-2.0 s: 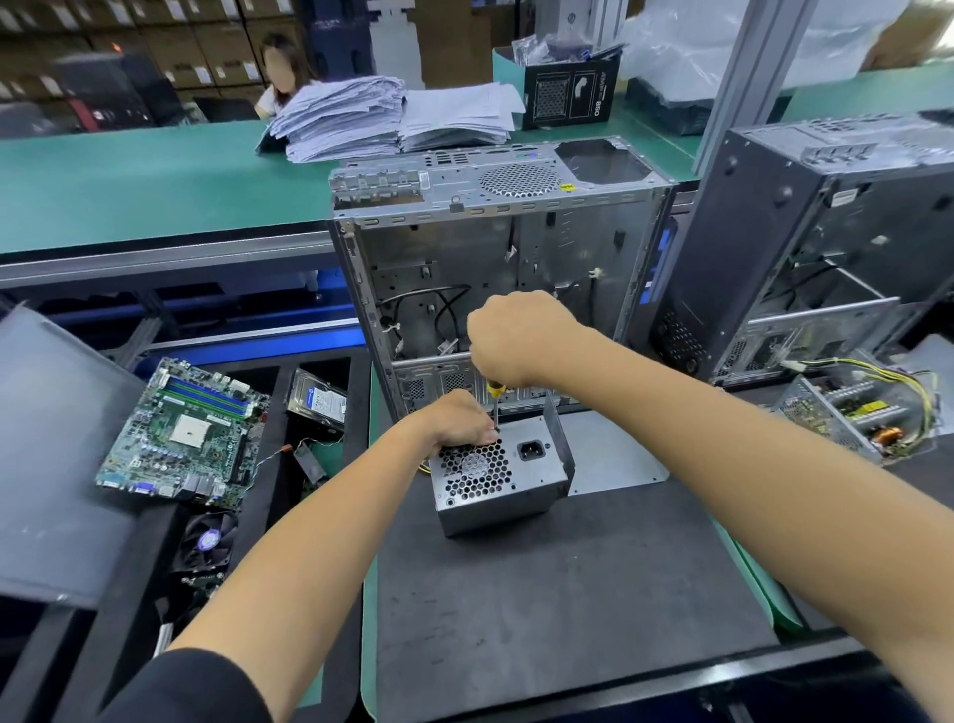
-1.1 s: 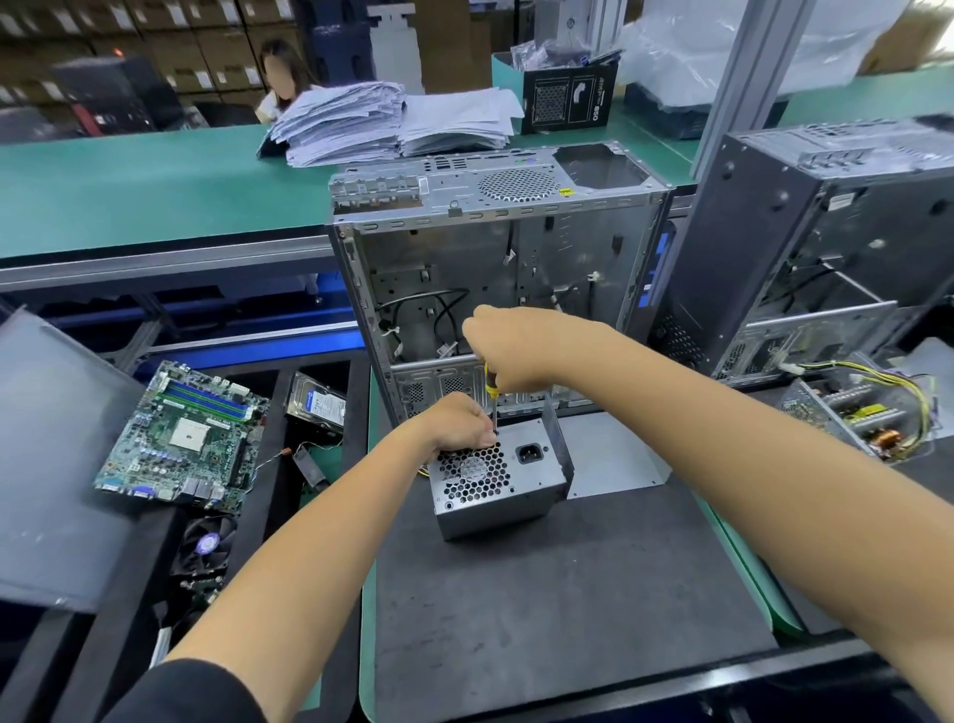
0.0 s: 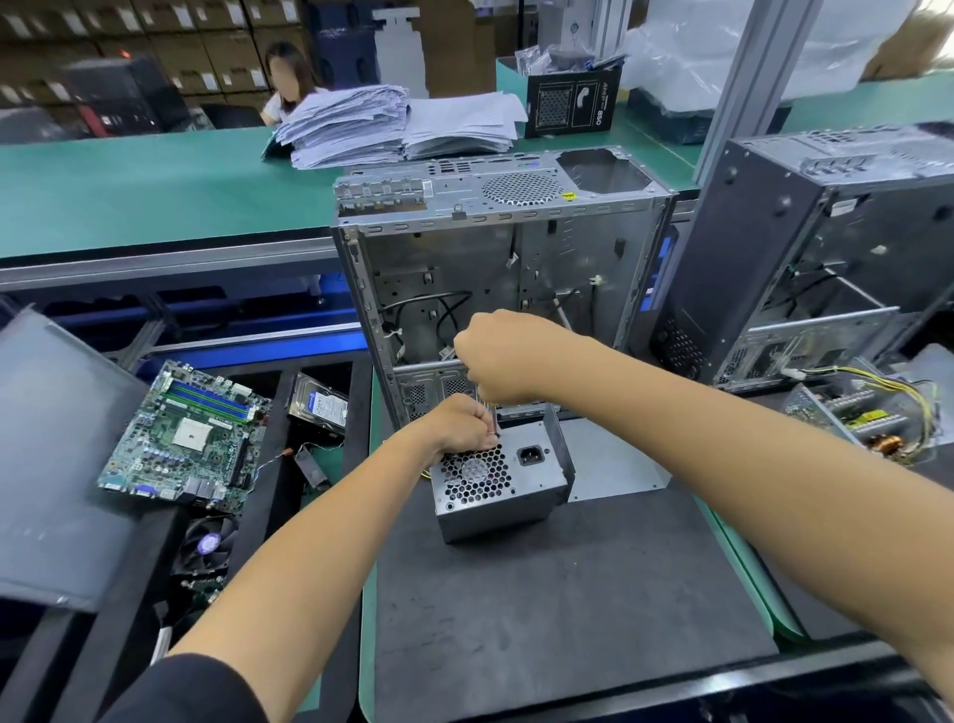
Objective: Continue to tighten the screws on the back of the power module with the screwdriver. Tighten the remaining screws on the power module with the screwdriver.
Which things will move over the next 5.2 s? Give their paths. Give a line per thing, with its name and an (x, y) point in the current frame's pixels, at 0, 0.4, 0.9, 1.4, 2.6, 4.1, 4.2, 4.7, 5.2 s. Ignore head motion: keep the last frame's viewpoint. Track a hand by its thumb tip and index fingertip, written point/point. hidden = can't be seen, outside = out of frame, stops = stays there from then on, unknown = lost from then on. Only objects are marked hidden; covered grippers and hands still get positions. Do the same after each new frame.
yellow and black screwdriver: (486, 394) (494, 391) (493, 396) (495, 397) (498, 392) (334, 377) (280, 407) (251, 540) (287, 520)
left hand: (488, 441)/(489, 442) (487, 441)/(488, 444) (489, 440)/(491, 442) (488, 444)/(491, 445) (489, 443)/(491, 447) (382, 437)/(383, 441) (346, 464)/(347, 457) (268, 572)/(262, 588) (296, 598)/(303, 590)
right hand: (481, 361)/(487, 360) (497, 368)/(491, 356) (484, 364)/(489, 350) (474, 349)/(501, 353) (504, 371)/(496, 355) (317, 379)/(339, 372) (271, 411)/(290, 406) (247, 543)/(258, 533) (284, 524)/(292, 520)

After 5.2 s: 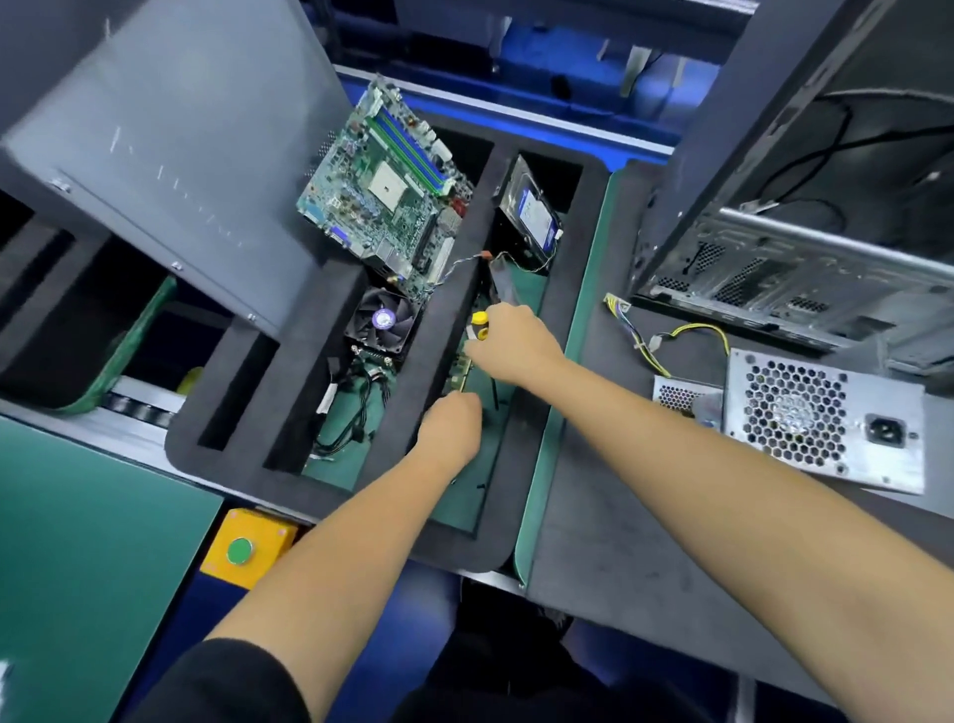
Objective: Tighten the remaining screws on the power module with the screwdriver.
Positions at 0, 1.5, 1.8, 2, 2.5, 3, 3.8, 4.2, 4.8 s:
yellow and black screwdriver: (484, 343) (500, 336) (479, 351) (480, 352) (486, 350) (575, 249) outside (568, 310) (512, 326)
left hand: (456, 416)/(461, 409) (479, 397)/(478, 389) (472, 404)/(473, 396) (473, 402)/(476, 398) (475, 405)/(474, 400) (535, 354)/(541, 358) (742, 306)/(760, 313) (493, 377)/(497, 388) (481, 422)/(478, 419)
right hand: (478, 344)/(491, 346) (494, 335)/(505, 329) (475, 355)/(484, 353) (476, 359)/(482, 355) (483, 354)/(491, 351) (558, 248)/(581, 257) outside (542, 304)/(576, 322) (500, 323)/(509, 325)

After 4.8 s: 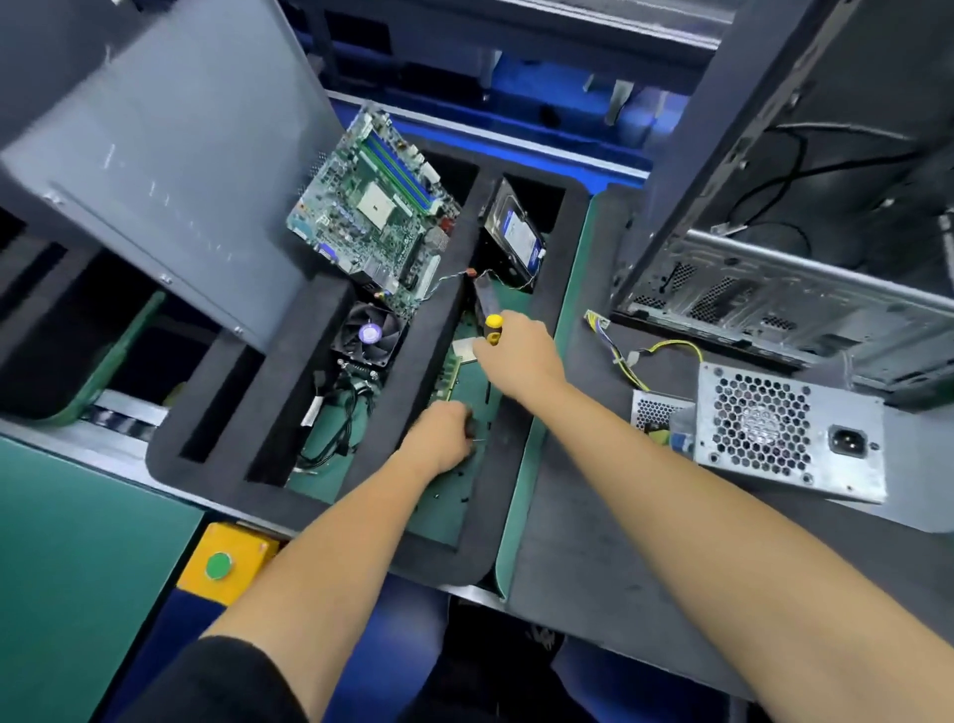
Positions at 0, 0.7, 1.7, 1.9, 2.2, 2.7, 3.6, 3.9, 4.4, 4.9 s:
yellow and black screwdriver: (493, 340) (499, 319) outside outside outside (907, 288) (840, 423) (842, 440) (822, 477) (854, 483)
left hand: (464, 435)/(461, 433) (476, 411)/(482, 409) (783, 360)/(795, 350) (804, 385)/(827, 375) (783, 389)/(765, 375) (780, 396)/(761, 383) (722, 475)/(730, 477) (725, 474)/(712, 438) (701, 465)/(694, 466) (689, 457)/(692, 447)
right hand: (482, 337)/(491, 339) (492, 316)/(500, 319) outside outside outside (907, 246)/(949, 273) (837, 419)/(860, 418) (852, 436)/(857, 432) (824, 438)/(848, 428) (867, 410)/(920, 436)

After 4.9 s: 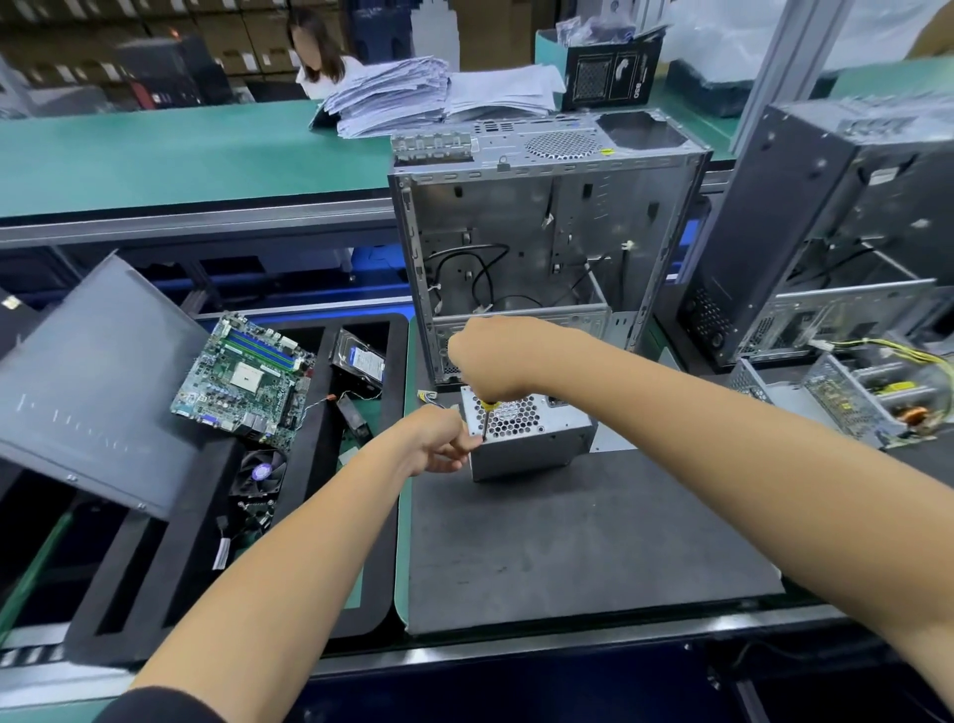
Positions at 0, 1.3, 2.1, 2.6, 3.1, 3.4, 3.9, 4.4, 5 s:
right hand: (483, 367)/(484, 366) (476, 360)/(480, 362) (475, 380)/(474, 360) (473, 364)/(485, 354) (450, 358)/(486, 359) (482, 363)/(480, 356) (480, 376)/(480, 376) (492, 379)/(483, 369) (483, 370)/(484, 365)

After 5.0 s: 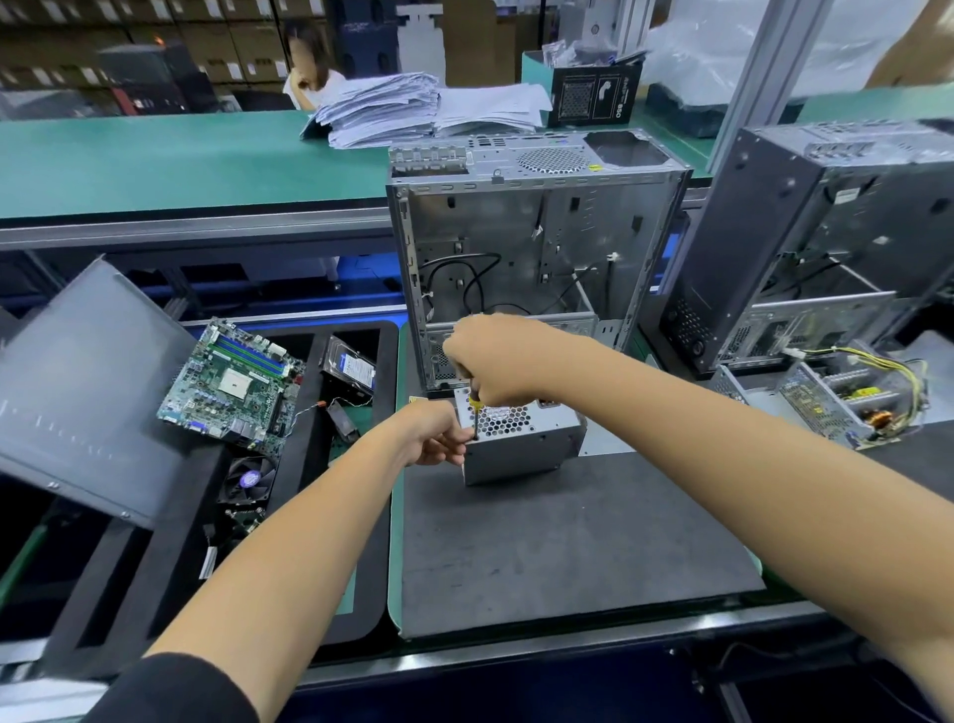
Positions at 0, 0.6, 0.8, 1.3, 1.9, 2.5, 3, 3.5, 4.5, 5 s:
yellow and black screwdriver: (475, 395) (478, 401) (479, 397) (477, 394) (470, 390) (413, 378) (297, 468) (325, 488) (335, 497) (332, 505)
left hand: (462, 439)/(463, 438) (460, 439)/(464, 436) (458, 437)/(461, 435) (461, 438)/(463, 433) (461, 440)/(461, 437) (433, 416)/(440, 430) (286, 507)/(294, 517) (330, 527)/(332, 526) (331, 532)/(333, 522) (354, 563)/(346, 564)
right hand: (478, 373)/(481, 368) (459, 361)/(488, 364) (482, 378)/(482, 364) (479, 380)/(476, 365) (475, 375)/(473, 367) (389, 358)/(424, 349) (286, 464)/(297, 453) (316, 491)/(331, 483) (323, 491)/(335, 492) (323, 496)/(332, 493)

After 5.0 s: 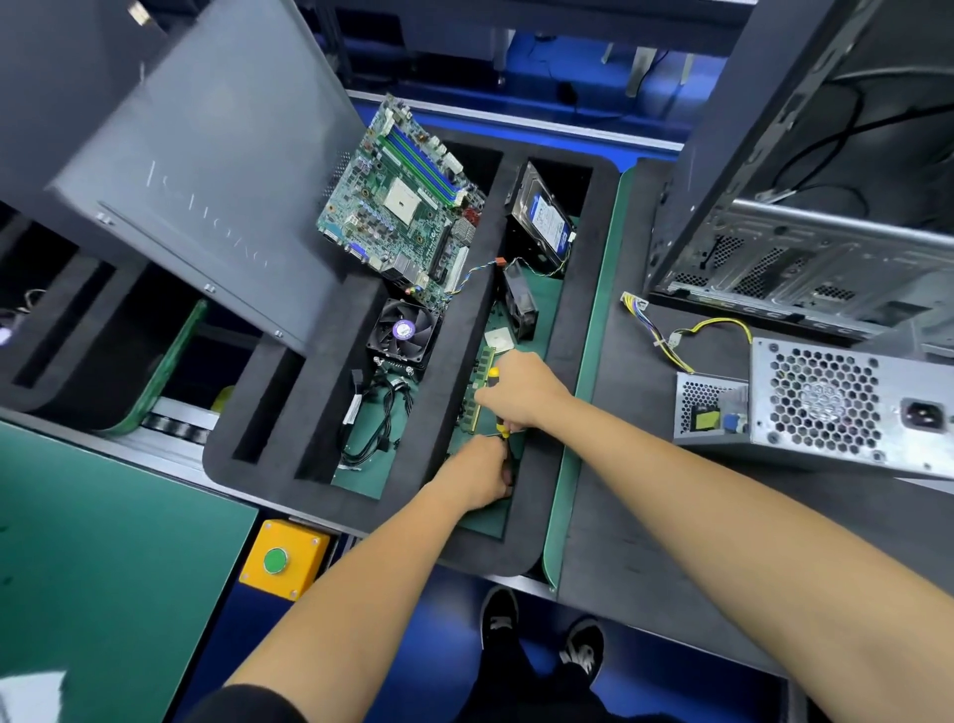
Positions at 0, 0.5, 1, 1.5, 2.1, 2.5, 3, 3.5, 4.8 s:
left hand: (501, 470)/(494, 471) (473, 450)/(475, 423) (475, 449)/(478, 441) (496, 464)/(490, 453) (490, 438)/(490, 415) (487, 448)/(488, 441) (494, 454)/(479, 440) (486, 451)/(478, 445) (489, 486)/(480, 469)

